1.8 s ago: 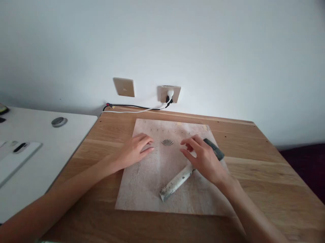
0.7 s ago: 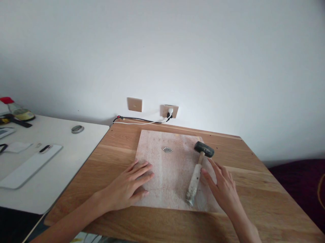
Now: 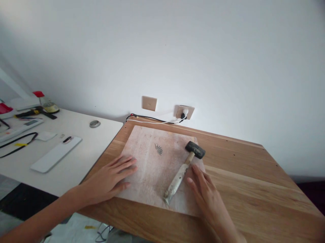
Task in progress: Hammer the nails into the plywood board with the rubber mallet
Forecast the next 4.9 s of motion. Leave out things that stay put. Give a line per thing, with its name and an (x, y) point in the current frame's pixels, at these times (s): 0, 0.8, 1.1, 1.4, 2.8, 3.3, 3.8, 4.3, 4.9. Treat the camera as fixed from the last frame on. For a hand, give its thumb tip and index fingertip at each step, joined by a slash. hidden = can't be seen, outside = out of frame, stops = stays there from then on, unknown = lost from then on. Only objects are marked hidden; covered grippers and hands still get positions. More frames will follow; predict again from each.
rubber mallet: (186, 166) (186, 166) (186, 166) (186, 166) (186, 166) (186, 166) (227, 186) (239, 190) (248, 195)
plywood board: (158, 165) (149, 164) (149, 164) (154, 167) (197, 176) stops
small metal nail: hidden hidden hidden hidden hidden hidden (182, 158) (199, 156) (217, 154)
left hand: (128, 184)/(138, 170) (113, 181)/(124, 167) (113, 182)/(124, 167) (118, 185)/(129, 170) (176, 161)/(178, 163) (176, 159)/(179, 162) (177, 159)/(180, 162) (181, 160)/(181, 162) (215, 155)/(219, 157)
right hand: (190, 180)/(192, 165) (176, 181)/(179, 165) (176, 181)/(178, 166) (182, 183)/(184, 167) (219, 187)/(217, 184) (220, 188)/(218, 184) (220, 188)/(218, 185) (234, 192)/(235, 181) (237, 188)/(233, 187)

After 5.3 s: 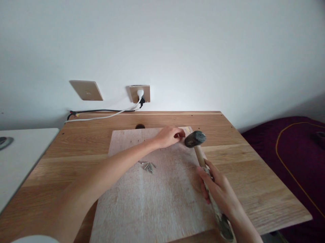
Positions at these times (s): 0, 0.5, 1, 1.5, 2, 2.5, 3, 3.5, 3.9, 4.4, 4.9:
rubber mallet: (206, 173) (205, 166) (202, 166) (201, 166) (204, 171) (206, 176) (206, 176) (206, 175) (206, 176) (193, 165) (191, 167)
small metal nail: hidden hidden hidden hidden hidden hidden (168, 146) (173, 137) stops
left hand: (179, 138)/(184, 139) (181, 139)/(184, 134) (181, 139)/(184, 135) (180, 139)/(184, 133) (181, 140)/(184, 133) (154, 169)/(158, 167) (165, 152)/(167, 153) (172, 138)/(176, 138) (173, 139)/(175, 140) (173, 139)/(176, 134) (172, 139)/(176, 134)
right hand: (196, 168)/(195, 161) (196, 159)/(195, 162) (192, 160)/(193, 163) (192, 161)/(191, 157) (195, 166)/(197, 172) (198, 172)/(196, 171) (198, 171)/(196, 169) (198, 171)/(198, 175) (198, 172)/(198, 177) (183, 161)/(184, 163) (181, 162)/(185, 171)

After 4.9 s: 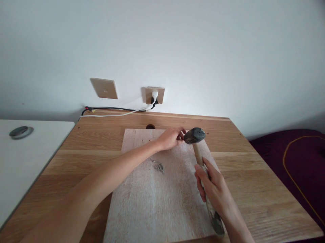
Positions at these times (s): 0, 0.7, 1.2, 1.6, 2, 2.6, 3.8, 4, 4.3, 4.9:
rubber mallet: (202, 169) (202, 180) (202, 179) (203, 179) (202, 179) (203, 180) (197, 170) (198, 172) (199, 182) (198, 180)
small metal nail: hidden hidden (172, 145) (174, 147) (174, 137) (176, 140) (174, 139) (175, 140) stops
left hand: (181, 141)/(186, 136) (154, 163)/(156, 162) (166, 146)/(172, 151) (170, 149)/(173, 152) (173, 138)/(177, 138) (175, 140)/(178, 141) (174, 142)/(180, 134) (175, 142)/(180, 135) (166, 150)/(173, 151) (155, 170)/(155, 174)
right hand: (194, 164)/(196, 173) (197, 179)/(198, 188) (197, 179)/(193, 178) (197, 179)/(192, 176) (197, 179)/(192, 174) (197, 178)/(192, 175) (188, 165)/(189, 171) (190, 168)/(192, 178) (193, 180)/(190, 176) (193, 179)/(189, 175)

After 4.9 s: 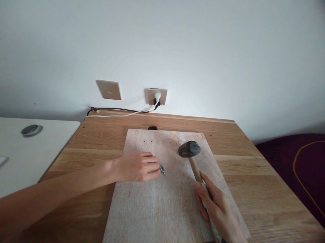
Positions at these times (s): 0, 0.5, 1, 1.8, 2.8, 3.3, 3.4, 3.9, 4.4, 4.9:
rubber mallet: (200, 183) (199, 183) (200, 183) (201, 178) (193, 173) (197, 182) stops
left hand: (156, 171)/(156, 175) (156, 164)/(151, 169) (172, 139)/(174, 139) (169, 142)/(173, 139) (169, 142)/(175, 135) (159, 168)/(162, 174) unknown
right hand: (194, 182)/(190, 178) (195, 182)/(191, 177) (195, 183)/(191, 177) (193, 177)/(190, 179) (184, 169)/(183, 168) (190, 180)/(187, 177) stops

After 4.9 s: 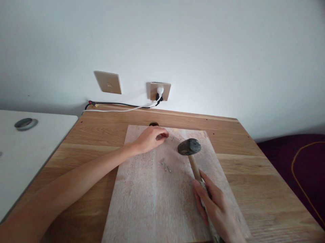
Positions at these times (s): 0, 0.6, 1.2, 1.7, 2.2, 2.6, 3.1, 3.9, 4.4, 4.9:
rubber mallet: (199, 181) (199, 181) (204, 181) (196, 168) (192, 168) (192, 167) (198, 177) (199, 182) stops
left hand: (164, 138)/(168, 139) (164, 138)/(167, 139) (165, 138)/(168, 140) (163, 139)/(169, 133) (163, 139)/(169, 134) (162, 138)/(169, 134) (162, 141)/(169, 138) (159, 140)/(163, 140) (157, 138)/(160, 139) (157, 139)/(159, 140)
right hand: (194, 180)/(189, 177) (194, 181)/(189, 177) (191, 170)/(189, 167) (182, 153)/(180, 147) (179, 152)/(176, 145) (178, 152)/(176, 145) (184, 163)/(182, 155) (187, 171)/(184, 162) stops

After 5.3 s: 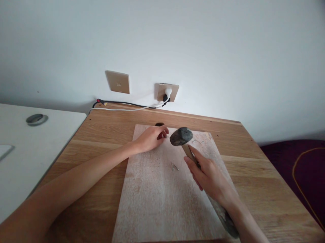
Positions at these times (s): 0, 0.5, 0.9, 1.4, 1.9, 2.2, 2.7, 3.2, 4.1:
rubber mallet: (200, 171) (192, 165) (193, 165) (205, 178) (206, 182) (206, 183) (206, 183) (206, 183) (188, 163)
small metal nail: (176, 167) (176, 167) (176, 167) (176, 167) (168, 154) (163, 146) (157, 136) stops
left hand: (164, 138)/(168, 136) (163, 139)/(170, 132) (163, 138)/(170, 132) (174, 156)/(175, 158) (178, 172)/(174, 178) (173, 159)/(173, 163) (159, 137)/(160, 139) (158, 137)/(159, 139) (157, 138)/(163, 131)
right hand: (185, 157)/(182, 150) (179, 151)/(176, 144) (179, 151)/(175, 143) (194, 168)/(190, 158) (195, 172)/(192, 163) (195, 171)/(192, 162) (195, 173)/(192, 163) (196, 172)/(192, 163) (174, 150)/(171, 141)

